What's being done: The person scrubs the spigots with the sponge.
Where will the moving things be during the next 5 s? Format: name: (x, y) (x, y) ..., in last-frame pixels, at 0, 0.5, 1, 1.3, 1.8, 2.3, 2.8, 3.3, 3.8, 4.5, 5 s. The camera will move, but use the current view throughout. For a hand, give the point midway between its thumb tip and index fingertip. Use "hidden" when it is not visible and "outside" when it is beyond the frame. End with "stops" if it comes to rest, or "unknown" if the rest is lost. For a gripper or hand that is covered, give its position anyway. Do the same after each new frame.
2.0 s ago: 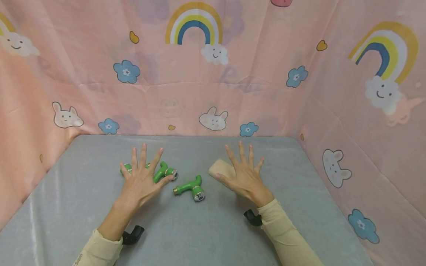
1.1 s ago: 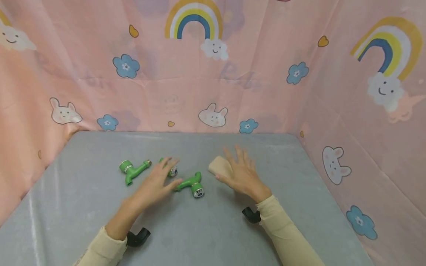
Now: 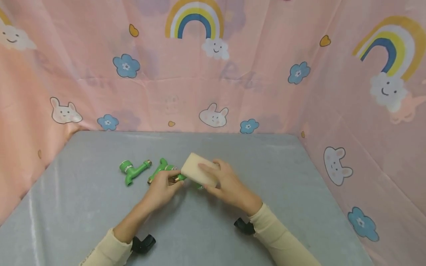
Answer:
green spigot: (182, 178) (188, 168) (188, 171) (189, 168) (191, 173) (192, 174) (189, 169) (194, 173) (192, 171) (187, 174) (185, 166)
beige sponge: (199, 170) (218, 155) (208, 160) (218, 152) (217, 158) (210, 156) (203, 153) (217, 154) (206, 152) (200, 156) (205, 157)
right hand: (210, 172) (223, 160) (216, 164) (222, 158) (225, 159) (219, 161) (215, 159) (225, 154) (215, 158) (211, 163) (214, 164)

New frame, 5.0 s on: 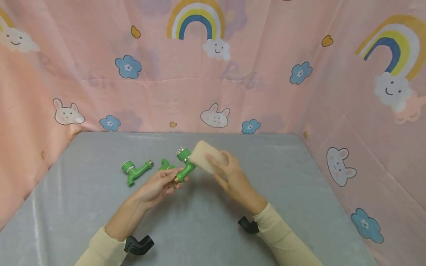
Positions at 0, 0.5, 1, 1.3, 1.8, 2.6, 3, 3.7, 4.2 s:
green spigot: (186, 166) (187, 165) (181, 159) (181, 162) (185, 168) (181, 168) (176, 172) (176, 172) (173, 176)
beige sponge: (207, 157) (207, 155) (209, 162) (209, 155) (207, 159) (213, 159) (200, 166) (214, 165) (197, 172)
left hand: (190, 170) (190, 170) (184, 165) (183, 167) (188, 173) (179, 159) (179, 159) (178, 158) (181, 161)
right hand: (216, 165) (216, 161) (217, 166) (216, 162) (216, 165) (220, 165) (212, 170) (223, 168) (206, 177)

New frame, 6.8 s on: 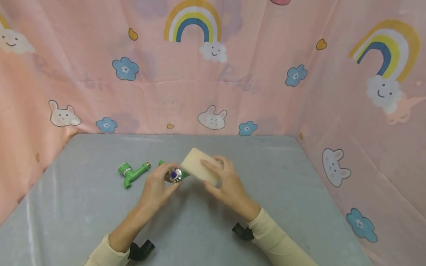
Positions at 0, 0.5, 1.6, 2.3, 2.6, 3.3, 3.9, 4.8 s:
green spigot: (178, 174) (180, 170) (188, 172) (179, 166) (180, 172) (178, 176) (182, 171) (190, 174)
beige sponge: (201, 166) (218, 159) (211, 162) (217, 161) (202, 159) (194, 165) (218, 148) (208, 154)
left hand: (187, 174) (184, 173) (190, 175) (182, 168) (185, 169) (180, 162) (183, 164) (195, 178)
right hand: (210, 170) (225, 161) (220, 166) (226, 160) (214, 164) (207, 170) (225, 154) (216, 161)

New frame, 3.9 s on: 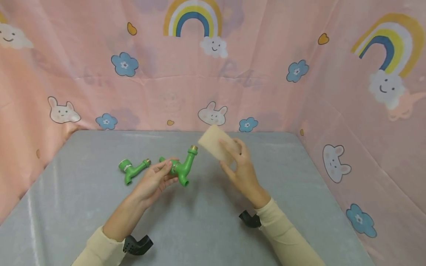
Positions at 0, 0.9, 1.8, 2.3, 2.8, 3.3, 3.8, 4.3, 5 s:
green spigot: (182, 168) (190, 171) (187, 174) (181, 159) (184, 161) (179, 158) (182, 167) (180, 157) (186, 162)
beige sponge: (218, 145) (208, 150) (198, 157) (218, 146) (220, 150) (206, 155) (198, 160) (215, 151) (211, 152)
left hand: (183, 160) (195, 175) (193, 170) (189, 165) (190, 165) (187, 163) (192, 166) (186, 162) (189, 166)
right hand: (225, 151) (216, 158) (208, 166) (224, 152) (227, 152) (215, 161) (209, 167) (225, 158) (220, 154)

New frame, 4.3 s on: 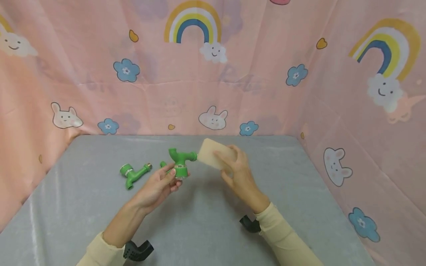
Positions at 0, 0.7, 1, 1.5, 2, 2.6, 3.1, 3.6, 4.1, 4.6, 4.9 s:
green spigot: (181, 160) (186, 166) (188, 167) (192, 177) (193, 180) (189, 180) (190, 179) (190, 178) (187, 176) stops
beige sponge: (216, 154) (211, 155) (216, 152) (212, 156) (206, 161) (207, 162) (219, 158) (220, 154) (210, 158) (210, 155) (207, 158)
left hand: (187, 166) (189, 170) (190, 170) (194, 176) (194, 176) (196, 179) (195, 182) (192, 176) (187, 168) stops
right hand: (225, 161) (221, 157) (226, 154) (224, 156) (218, 163) (218, 165) (224, 161) (225, 159) (219, 163) (220, 160) (216, 163)

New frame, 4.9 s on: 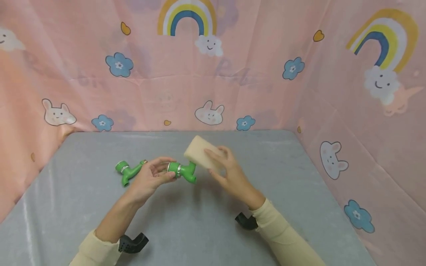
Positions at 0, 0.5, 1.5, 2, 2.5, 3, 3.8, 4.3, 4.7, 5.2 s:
green spigot: (185, 171) (174, 161) (175, 165) (174, 163) (180, 165) (181, 171) (177, 169) (178, 167) (178, 169) (167, 172)
beige sponge: (204, 154) (201, 155) (200, 159) (197, 161) (208, 155) (196, 161) (199, 162) (206, 152) (200, 155) (193, 163)
left hand: (183, 168) (179, 162) (178, 169) (181, 164) (179, 159) (182, 161) (183, 160) (185, 164) stops
right hand: (213, 159) (211, 158) (210, 164) (208, 164) (215, 158) (207, 164) (208, 164) (215, 157) (210, 161) (207, 166)

